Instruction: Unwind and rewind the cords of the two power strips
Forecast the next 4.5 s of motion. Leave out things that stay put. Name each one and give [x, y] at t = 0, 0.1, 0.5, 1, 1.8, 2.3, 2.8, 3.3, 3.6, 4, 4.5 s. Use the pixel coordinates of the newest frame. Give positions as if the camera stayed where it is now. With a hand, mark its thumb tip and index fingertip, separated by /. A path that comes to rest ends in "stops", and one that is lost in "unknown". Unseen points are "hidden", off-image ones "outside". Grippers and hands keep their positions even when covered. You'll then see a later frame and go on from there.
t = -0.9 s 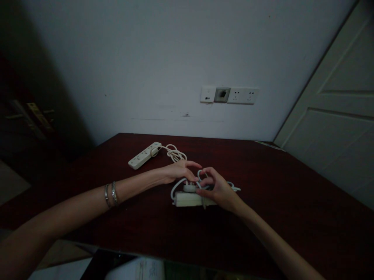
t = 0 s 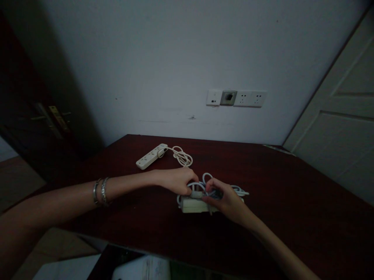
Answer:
white and blue power strip with grey cord: [210, 204] [211, 206] [216, 209] [218, 212] [207, 207] [202, 194] [206, 186] [223, 185] [232, 175] [233, 167] [226, 167]
left hand: [188, 192]/[194, 196] [190, 192]/[195, 195] [191, 190]/[193, 192] [190, 198]/[199, 204] [196, 195]/[203, 187] [195, 202]/[198, 182] [202, 182]/[196, 174] [196, 159]/[202, 168] [200, 153]/[207, 154] [199, 155]/[204, 139] [202, 148]/[197, 150]
right hand: [204, 197]/[208, 194] [204, 198]/[208, 197] [206, 201]/[207, 200] [208, 208]/[207, 208] [206, 213]/[195, 198] [205, 186]/[205, 179] [218, 158]/[212, 152] [228, 142]/[227, 143] [233, 135]/[229, 141] [231, 138]/[222, 150] [224, 143]/[212, 160]

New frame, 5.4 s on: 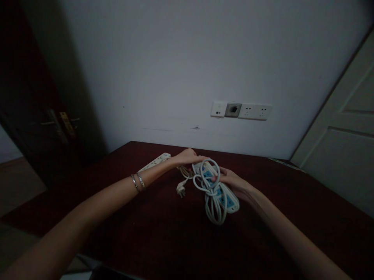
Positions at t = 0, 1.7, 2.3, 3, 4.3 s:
white and blue power strip with grey cord: [221, 190] [216, 175] [212, 174] stops
cream power strip with cream cord: [155, 163] [156, 161] [155, 156] [173, 165] [171, 167]
left hand: [207, 161]/[195, 166] [157, 164]/[155, 165] [157, 159]/[156, 159] [172, 174]/[175, 161] [178, 177]/[177, 157]
right hand: [210, 178]/[206, 169] [207, 162]/[215, 162] [182, 186]/[178, 187] [196, 152]/[200, 144] [215, 163]/[216, 159]

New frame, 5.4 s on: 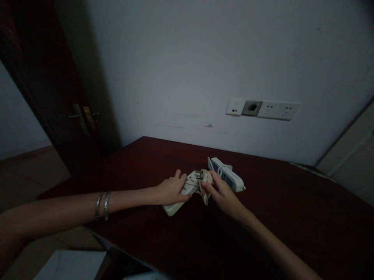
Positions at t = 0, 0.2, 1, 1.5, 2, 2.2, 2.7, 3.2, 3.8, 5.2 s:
cream power strip with cream cord: [183, 192] [181, 192] [186, 180] [193, 177] [197, 180] [199, 181] [195, 182] [199, 184] [214, 185] [239, 196]
left hand: [191, 196]/[187, 182] [188, 181]/[187, 185] [187, 161]/[189, 164] [190, 153]/[192, 157] [192, 160]/[193, 163] [197, 168]/[199, 169] [198, 171]/[202, 170] [201, 180]/[208, 172] [202, 173]/[204, 159] [230, 170]/[236, 168]
right hand: [203, 182]/[203, 183] [200, 177]/[200, 177] [191, 181]/[195, 177] [195, 170]/[199, 169] [198, 167]/[202, 165] [201, 166]/[206, 172] [204, 163]/[207, 161] [205, 165]/[206, 165] [228, 146]/[226, 149] [232, 142]/[232, 155]

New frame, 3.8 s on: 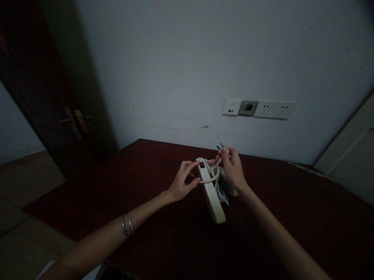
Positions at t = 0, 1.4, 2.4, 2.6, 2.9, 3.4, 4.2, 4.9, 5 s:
white and blue power strip with grey cord: [226, 182] [226, 182] [226, 182] [226, 182] [226, 182] [227, 177] [228, 159] stops
cream power strip with cream cord: [210, 190] [238, 201] [203, 181] [197, 173] [197, 173] [193, 168] [200, 162] stops
left hand: [198, 178]/[199, 163] [226, 174]/[232, 172] [192, 145]/[200, 146] [200, 152]/[206, 154] [203, 154]/[208, 158] [196, 153]/[196, 155] [206, 153]/[197, 147] [174, 157]/[177, 157] [175, 157]/[178, 158]
right hand: [223, 149]/[222, 151] [227, 145]/[228, 158] [235, 138]/[232, 142] [237, 140]/[233, 143] [231, 148]/[230, 149] [214, 175]/[219, 165] [222, 161]/[225, 158] [250, 172]/[246, 175] [249, 172]/[246, 176]

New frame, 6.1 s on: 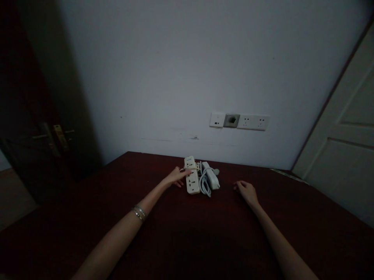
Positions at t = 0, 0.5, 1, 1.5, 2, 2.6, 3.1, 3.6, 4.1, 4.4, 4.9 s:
cream power strip with cream cord: [192, 175] [193, 175] [188, 171] [192, 154] [224, 171] [216, 188] [217, 189] [215, 191] [208, 195] [204, 191] [199, 184]
left hand: [190, 171]/[182, 170] [198, 180]/[187, 166] [192, 175]/[184, 164] [196, 170]/[185, 144] [207, 181]/[208, 159] [202, 179]/[207, 171] [198, 180]/[201, 174] [214, 188]/[211, 180] [210, 186]/[205, 187] [204, 182]/[204, 179] [199, 179]/[204, 168]
right hand: [237, 183]/[234, 185] [237, 183]/[234, 187] [238, 178]/[235, 181] [223, 159]/[216, 160] [233, 155]/[227, 154] [222, 158]/[210, 159] [216, 159]/[204, 160] [212, 161]/[205, 165] [207, 168]/[200, 163] [209, 169]/[206, 168] [212, 177]/[205, 165]

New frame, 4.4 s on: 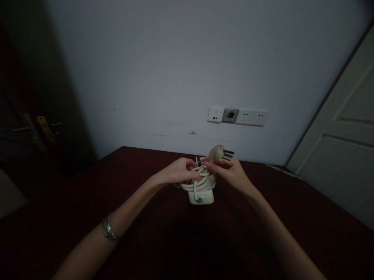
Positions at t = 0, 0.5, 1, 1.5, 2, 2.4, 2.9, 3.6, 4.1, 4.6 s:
cream power strip with cream cord: [200, 187] [195, 180] [201, 182] [199, 178] [199, 174] [198, 183] [190, 178] [195, 175] [195, 181] [193, 184]
left hand: [200, 178]/[201, 175] [196, 175]/[200, 164] [204, 194]/[206, 176] [199, 198]/[196, 180] [204, 196]/[197, 175] [195, 185]/[197, 176] [186, 172]/[187, 168] [183, 157]/[182, 159] [165, 132]/[171, 138] [165, 130]/[177, 137]
right hand: [206, 165]/[203, 163] [209, 173]/[201, 161] [215, 170]/[206, 176] [217, 208]/[203, 183] [216, 188]/[209, 182] [214, 192]/[208, 183] [210, 192]/[203, 181] [211, 168]/[216, 166] [209, 161]/[204, 156] [215, 168]/[207, 162]

